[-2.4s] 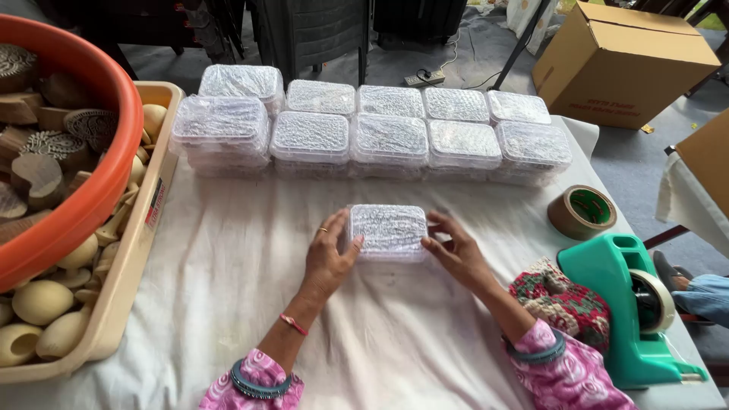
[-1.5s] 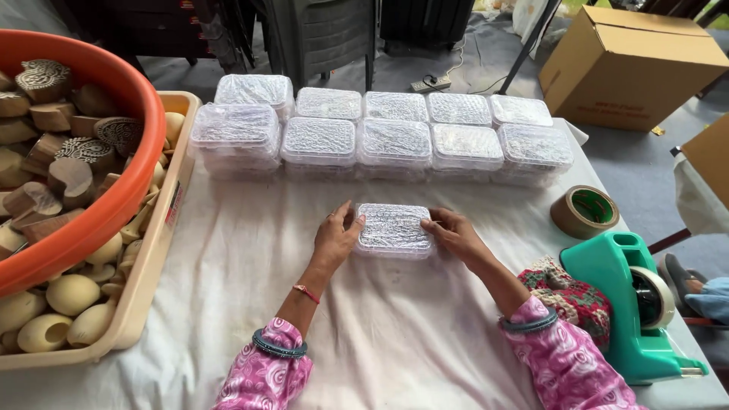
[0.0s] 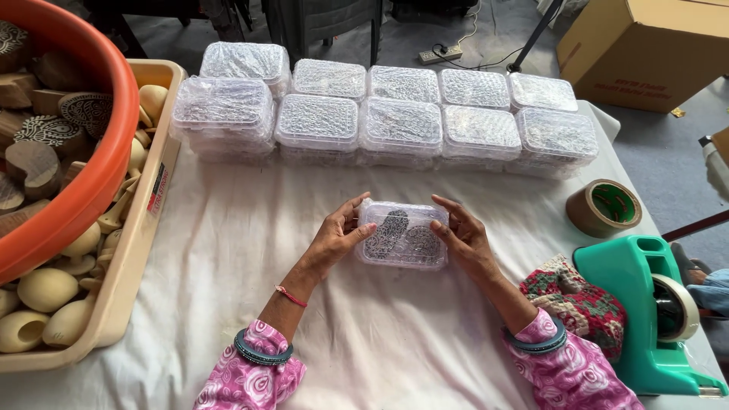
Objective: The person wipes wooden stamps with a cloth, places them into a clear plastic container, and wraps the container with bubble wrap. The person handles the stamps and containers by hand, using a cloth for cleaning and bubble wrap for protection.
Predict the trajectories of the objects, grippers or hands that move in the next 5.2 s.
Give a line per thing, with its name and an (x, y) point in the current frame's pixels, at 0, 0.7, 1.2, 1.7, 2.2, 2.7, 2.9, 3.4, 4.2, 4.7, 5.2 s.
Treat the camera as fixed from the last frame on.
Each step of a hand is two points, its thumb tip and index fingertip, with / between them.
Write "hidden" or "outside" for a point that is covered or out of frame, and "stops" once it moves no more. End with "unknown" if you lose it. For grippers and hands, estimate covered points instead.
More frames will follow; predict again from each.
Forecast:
bubble-wrapped clear plastic container: (402, 235) (403, 239) (401, 237) (399, 237) (405, 239) (409, 240) (408, 240) (395, 214) (366, 197) (372, 210) (361, 230)
left hand: (376, 228)/(368, 195) (382, 229)/(368, 196) (374, 233)/(366, 198) (372, 232)/(364, 197) (380, 236)/(374, 205) (375, 235)/(374, 209) (375, 237)/(372, 208) (361, 213)/(356, 188) (338, 199)/(346, 190) (350, 210)/(360, 188) (339, 212)/(353, 214)
right hand: (435, 225)/(433, 199) (428, 226)/(430, 212) (434, 228)/(431, 207) (430, 228)/(428, 204) (439, 219)/(432, 211) (443, 218)/(436, 208) (442, 217)/(434, 209) (436, 216)/(425, 208) (399, 172)/(393, 181) (401, 179)/(397, 186) (389, 194)/(393, 201)

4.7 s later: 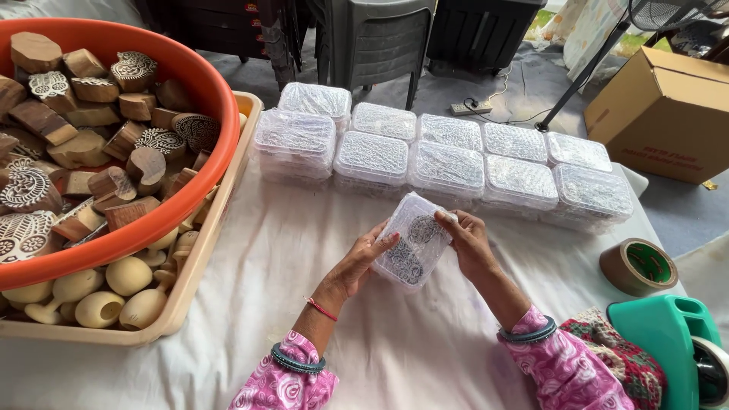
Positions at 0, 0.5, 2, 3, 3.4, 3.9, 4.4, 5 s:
bubble-wrapped clear plastic container: (412, 240) (402, 258) (394, 236) (400, 231) (401, 215) (415, 90) (388, 102) (382, 102)
left hand: (397, 236)/(402, 220) (380, 240)/(390, 244) (396, 234)/(389, 212) (397, 237)/(389, 214) (387, 222)/(382, 207) (377, 222)/(382, 224) (380, 225)/(386, 228) (383, 231)/(388, 232)
right hand: (441, 215)/(435, 222) (429, 227)/(431, 235) (413, 244)/(406, 245) (418, 255)/(412, 244) (429, 233)/(423, 228) (414, 102)/(417, 113) (379, 104)/(384, 112) (393, 122)/(392, 66)

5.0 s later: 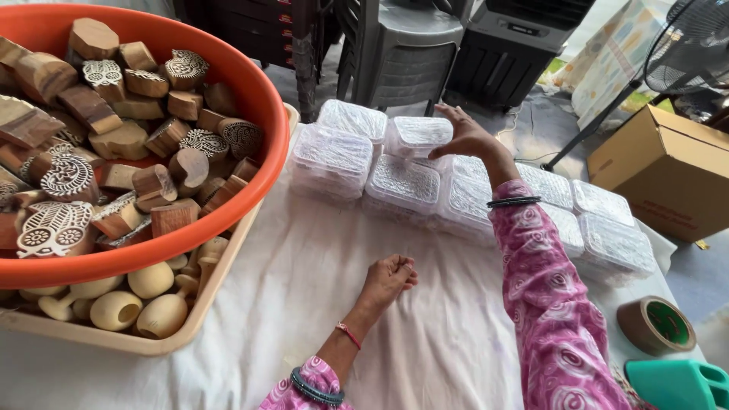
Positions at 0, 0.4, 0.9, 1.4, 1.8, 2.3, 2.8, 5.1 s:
bubble-wrapped clear plastic container: (421, 137) (425, 138) (418, 136) (416, 137) (418, 132) (433, 153) stops
left hand: (410, 264)/(414, 265) (413, 265)/(417, 269) (412, 266)/(415, 270) (413, 267)/(415, 269) (412, 263)/(416, 264) (419, 260)/(417, 277) (197, 104)/(185, 95) (305, 135)/(324, 149)
right hand: (430, 157)/(435, 104) (434, 167)/(426, 117) (420, 164)/(424, 120) (416, 164)/(423, 124) (418, 162)/(430, 114) (444, 319)/(437, 295) (452, 339)/(444, 319) (491, 392)/(482, 355)

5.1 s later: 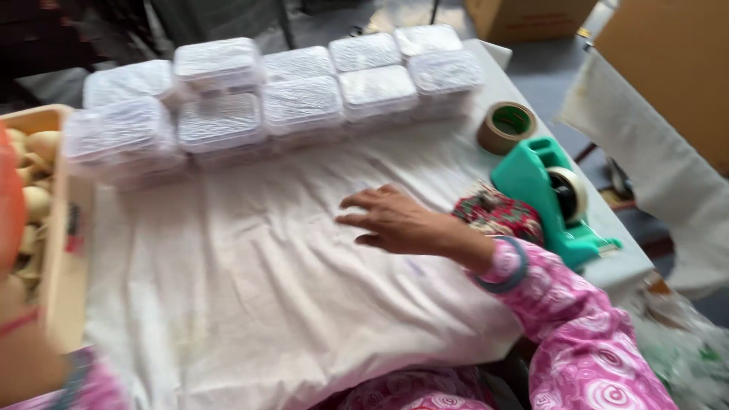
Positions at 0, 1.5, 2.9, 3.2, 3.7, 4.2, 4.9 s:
red and green knitted cloth: (499, 214) (335, 191) (347, 174) (392, 151) (372, 167) (399, 156) (347, 190)
carved wooden stamp: hidden (317, 202) (310, 177) (337, 180) (341, 193) (347, 184) (330, 194)
left hand: outside/(0, 127) (301, 179)/(329, 181) (325, 184)/(313, 163) (351, 199)/(326, 169) (360, 207)/(337, 174) (361, 203)/(334, 173) (348, 201)/(328, 176)
right hand: (357, 245)/(336, 223) (327, 214)/(320, 201) (343, 199)/(326, 177) (385, 145)/(382, 137) (351, 170)/(346, 155) (391, 126)/(392, 133) (337, 192)/(313, 170)

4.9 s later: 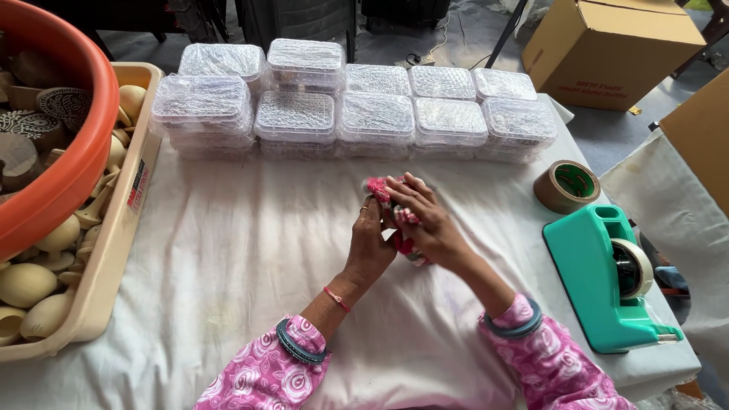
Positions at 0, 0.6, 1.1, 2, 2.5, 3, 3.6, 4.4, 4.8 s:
red and green knitted cloth: (399, 216) (411, 212) (433, 214) (389, 223) (387, 218) (379, 226) (406, 240) (417, 213) (413, 225)
carved wooden stamp: (387, 216) (394, 207) (416, 214) (367, 206) (366, 196) (376, 200) (374, 203) (389, 226) (386, 221)
left hand: (402, 228)/(391, 199) (408, 217)/(395, 195) (428, 236)/(415, 201) (366, 203)/(354, 199) (351, 195)/(358, 191) (352, 193)/(388, 202) (380, 203)/(373, 189) (394, 216)/(368, 172) (391, 228)/(412, 195)
right hand: (400, 217)/(385, 190) (416, 207)/(413, 183) (455, 183)/(449, 189) (395, 238)/(388, 221) (389, 247)/(383, 233) (380, 250)/(382, 225) (403, 242)/(400, 230) (430, 204)/(427, 191) (399, 236)/(390, 215)

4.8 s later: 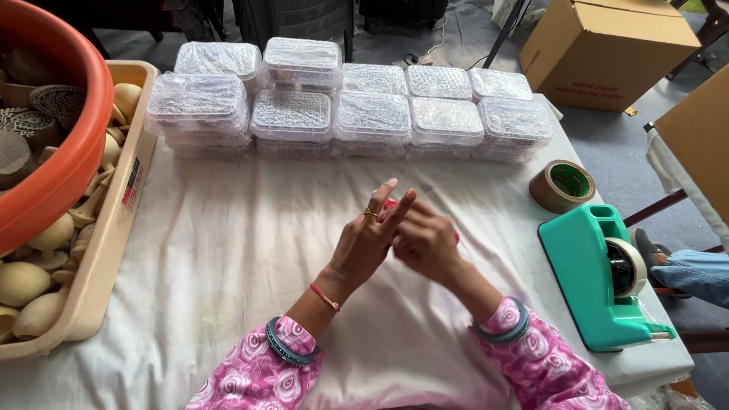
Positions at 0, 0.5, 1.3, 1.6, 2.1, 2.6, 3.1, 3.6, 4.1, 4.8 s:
red and green knitted cloth: (412, 223) (398, 223) (392, 205) (387, 216) (380, 223) (399, 204) (411, 203) (396, 200) (410, 209) (418, 228)
carved wooden stamp: (386, 219) (382, 213) (377, 210) (374, 204) (354, 195) (372, 198) (389, 201) (372, 202) (396, 194) (401, 211)
left hand: (391, 226)/(412, 192) (378, 199)/(361, 172) (361, 190)/(378, 172) (365, 194)/(376, 176) (350, 188)/(348, 175) (379, 195)/(373, 185) (394, 211)/(382, 175) (376, 195)/(374, 183) (403, 211)/(397, 179) (400, 214)/(396, 195)
right hand: (399, 233)/(389, 212) (388, 227)/(392, 196) (395, 220)/(390, 197) (382, 248)/(380, 226) (379, 257)/(372, 237) (397, 231)/(393, 212) (411, 216)/(404, 185) (396, 228)/(385, 200) (411, 208)/(410, 180) (407, 209)/(408, 190)

